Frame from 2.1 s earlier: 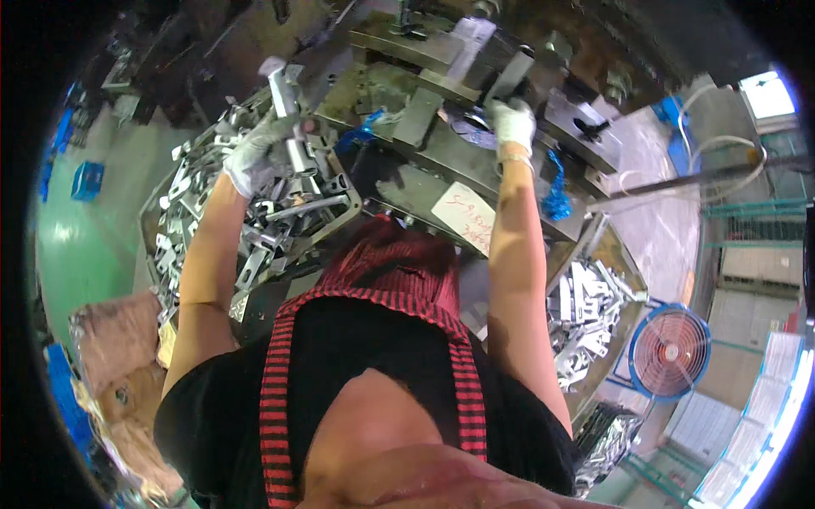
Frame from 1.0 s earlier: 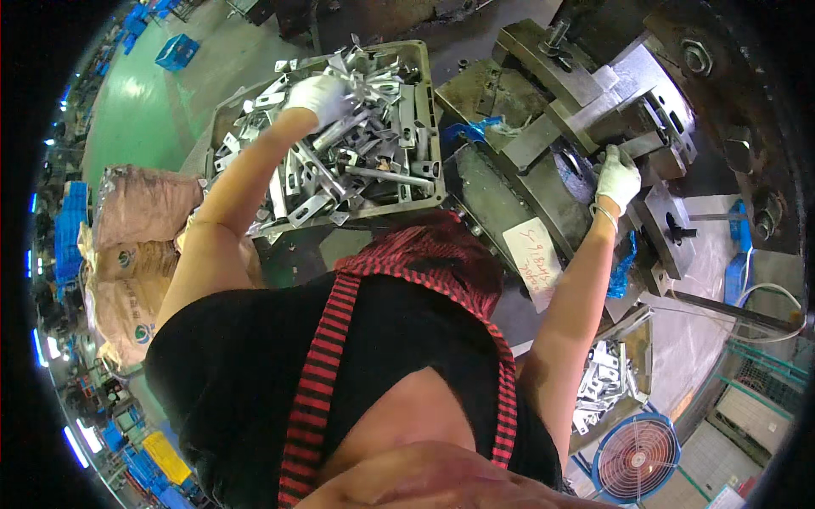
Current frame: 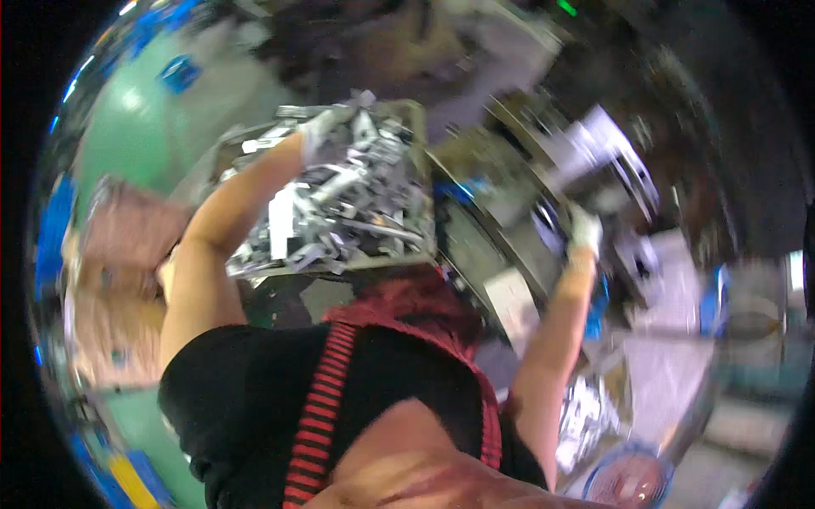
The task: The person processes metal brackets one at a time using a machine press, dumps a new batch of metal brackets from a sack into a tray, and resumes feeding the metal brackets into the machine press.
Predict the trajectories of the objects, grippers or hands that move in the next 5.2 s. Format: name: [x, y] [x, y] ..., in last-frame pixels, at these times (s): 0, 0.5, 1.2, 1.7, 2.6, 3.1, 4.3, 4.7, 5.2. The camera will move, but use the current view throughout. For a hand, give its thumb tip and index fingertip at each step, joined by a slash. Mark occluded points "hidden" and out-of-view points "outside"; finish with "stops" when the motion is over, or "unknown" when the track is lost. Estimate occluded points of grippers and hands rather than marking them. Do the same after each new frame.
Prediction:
metal bracket: [615, 299] [611, 385] hidden hidden hidden hidden hidden hidden hidden
metal bracket: [344, 112] [600, 197] [609, 201] [604, 194] [605, 366] hidden hidden hidden hidden
metal bracket: hidden hidden hidden [341, 91] [583, 197] [594, 192] [600, 203] [639, 311] hidden
metal bracket: hidden hidden hidden hidden hidden hidden [498, 161] [603, 207] [606, 200]
left hand: [363, 103]/[376, 111] [612, 205]/[601, 195] [331, 150]/[334, 136] [338, 119]/[330, 107] [573, 229]/[573, 209] [584, 207]/[577, 196] [497, 150]/[491, 150] [602, 202]/[592, 194] [443, 180]/[440, 169]
right hand: [569, 211]/[572, 216] [629, 354]/[631, 344] [588, 195]/[588, 199] [580, 190]/[585, 197] [627, 362]/[623, 349] [580, 224]/[586, 222] [580, 213]/[587, 217] [630, 279]/[633, 276] [585, 200]/[586, 202]

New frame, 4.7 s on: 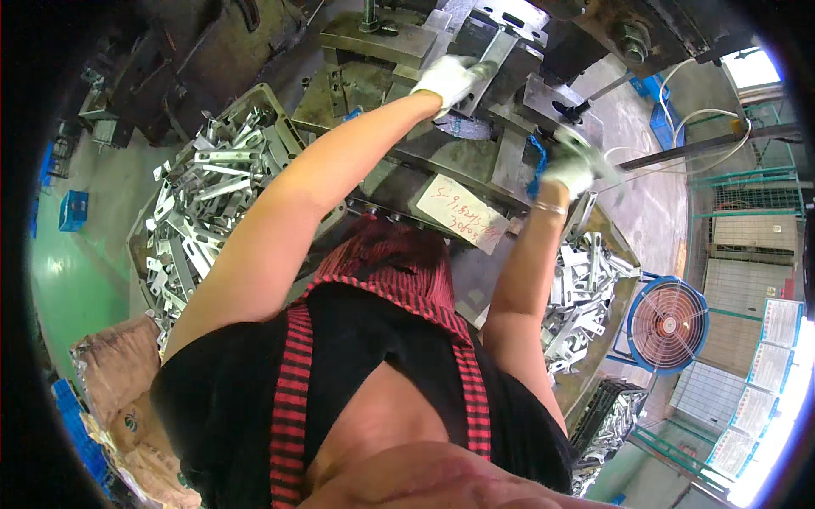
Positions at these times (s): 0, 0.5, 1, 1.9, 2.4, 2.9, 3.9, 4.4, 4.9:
metal bracket: [485, 70] [489, 63] [480, 61] [620, 251] hidden hidden hidden hidden hidden
metal bracket: hidden hidden hidden [494, 63] [476, 63] [484, 65] [499, 70] hidden hidden
metal bracket: hidden hidden hidden hidden hidden hidden [423, 62] [473, 67] [494, 63]
left hand: [486, 67]/[474, 64] [315, 137]/[308, 129] [218, 185]/[208, 178] [477, 66]/[468, 61] [443, 99]/[437, 89] [210, 194]/[214, 183] [419, 86]/[417, 79] [456, 86]/[448, 73] [230, 166]/[232, 158]
right hand: [560, 128]/[562, 123] [470, 74]/[475, 75] [461, 69]/[467, 71] [574, 169]/[568, 160] [469, 78]/[477, 77] [454, 75]/[464, 79] [464, 85]/[476, 91] [534, 153]/[535, 151] [464, 72]/[470, 73]

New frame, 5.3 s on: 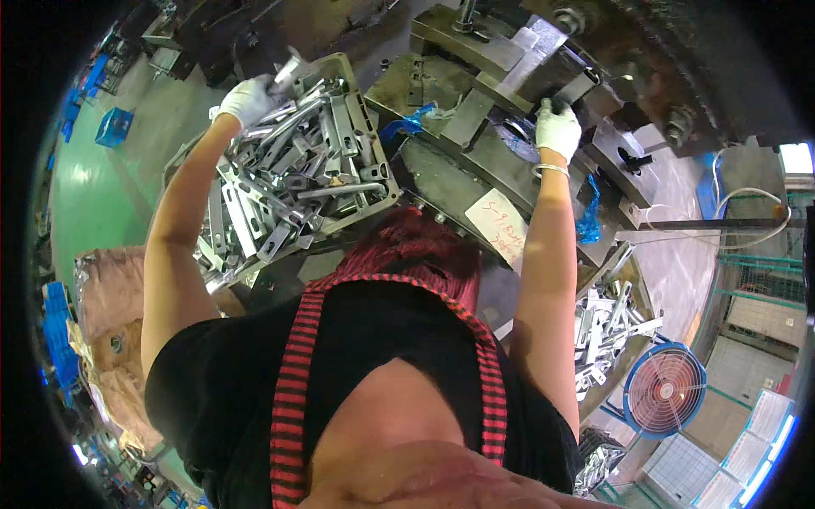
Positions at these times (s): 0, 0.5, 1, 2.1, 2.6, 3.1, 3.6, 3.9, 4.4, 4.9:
metal bracket: [281, 79] [444, 93] [562, 92] [570, 90] [561, 100] hidden hidden hidden hidden hidden
metal bracket: hidden hidden hidden [275, 57] [469, 67] [550, 92] [558, 88] [567, 91] [554, 94] [633, 273]
metal bracket: hidden hidden hidden hidden hidden hidden hidden [289, 105] [353, 105] [575, 99]
left hand: [282, 93]/[271, 88] [463, 99]/[456, 84] [566, 98]/[550, 94] [283, 61]/[281, 54] [465, 97]/[464, 64] [532, 120]/[526, 101] [284, 124]/[284, 125] [286, 125]/[284, 128] [366, 98]/[379, 88] [590, 102]/[574, 95]
right hand: [546, 99]/[555, 102] [535, 103]/[544, 111] [604, 206]/[608, 204] [543, 99]/[548, 103] [537, 104]/[544, 113] [588, 171]/[583, 167] [535, 94]/[541, 99] [541, 95]/[543, 99] [538, 110]/[544, 110] [619, 220]/[618, 214]

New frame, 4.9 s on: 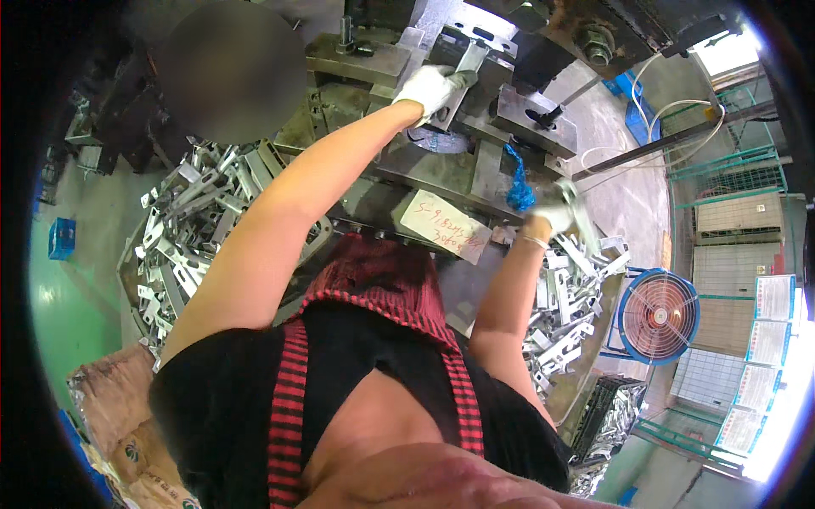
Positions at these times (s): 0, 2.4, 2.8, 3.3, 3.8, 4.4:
metal bracket: hidden [390, 97] [448, 83] [442, 84] [455, 74] [461, 85]
left hand: [473, 77]/[459, 76] [413, 129]/[415, 118] [444, 97]/[432, 93] [412, 126]/[405, 110] [256, 189]/[250, 209] [257, 232]/[257, 212]
right hand: [547, 174]/[545, 169] [523, 197]/[530, 188] [462, 169]/[467, 160] [430, 104]/[439, 100] [436, 91]/[440, 91] [443, 96]/[445, 97]

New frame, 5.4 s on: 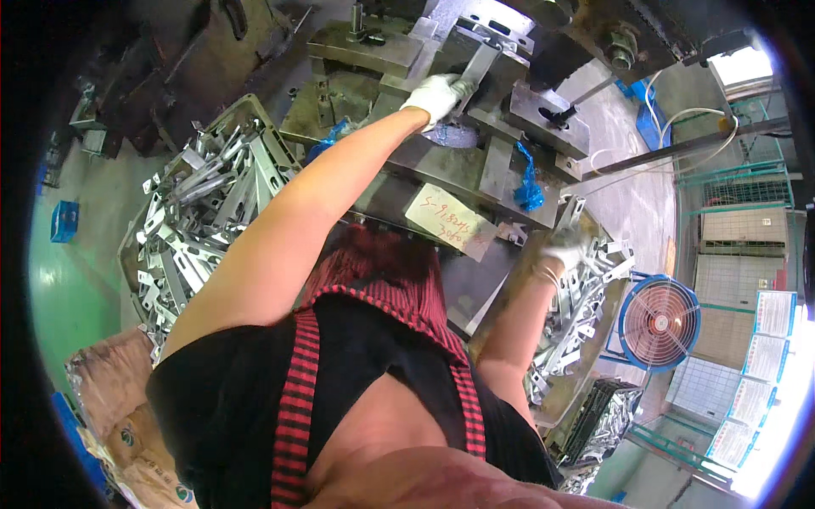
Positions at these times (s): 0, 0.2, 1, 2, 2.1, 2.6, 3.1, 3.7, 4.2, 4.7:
metal bracket: [474, 75] [459, 76] [461, 71] [528, 130] [583, 222] hidden hidden hidden hidden hidden
metal bracket: hidden hidden hidden [452, 78] [470, 76] [473, 70] [471, 68] [468, 71] [468, 82] hidden
metal bracket: hidden hidden hidden hidden hidden hidden hidden [246, 187] [334, 88] [455, 78]
left hand: [469, 86]/[462, 81] [428, 104]/[419, 93] [231, 195]/[223, 189] [455, 85]/[445, 82] [467, 83]/[458, 83] [465, 82]/[457, 91] [277, 142]/[277, 132] [221, 180]/[237, 169] [339, 110]/[339, 111] [445, 96]/[435, 88]
right hand: [556, 217]/[562, 208] [488, 137]/[494, 132] [425, 83]/[436, 84] [530, 136]/[531, 133] [580, 200]/[576, 186] [469, 103]/[470, 98] [449, 84]/[456, 88] [449, 88]/[458, 87] [442, 96]/[453, 100] [525, 159]/[529, 154]

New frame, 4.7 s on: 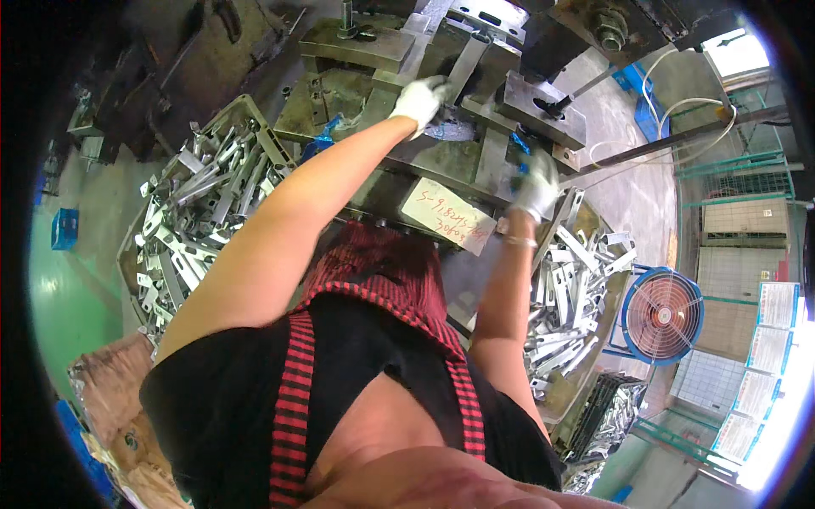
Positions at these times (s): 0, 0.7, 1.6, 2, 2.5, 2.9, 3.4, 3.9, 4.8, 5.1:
metal bracket: [463, 70] [476, 61] [541, 114] hidden hidden hidden hidden hidden hidden hidden
metal bracket: hidden [277, 218] [457, 69] [461, 68] [472, 62] [474, 63] [461, 73] hidden hidden hidden
metal bracket: hidden hidden hidden hidden hidden [225, 171] [372, 101] [464, 66] [475, 58] [472, 58]
left hand: [452, 88]/[442, 80] [248, 231]/[256, 217] [452, 81]/[448, 76] [435, 94]/[430, 83] [286, 201]/[270, 201] [231, 166]/[247, 171] [387, 102]/[382, 94] [459, 74]/[451, 76] [297, 215]/[289, 200] [280, 202]/[274, 195]
right hand: [534, 156]/[538, 151] [450, 77]/[459, 80] [518, 113]/[520, 115] [504, 124]/[505, 119] [455, 79]/[461, 82] [453, 77]/[457, 78] [442, 82]/[458, 86] [537, 156]/[536, 149] [450, 72]/[454, 76] [452, 73]/[462, 77]

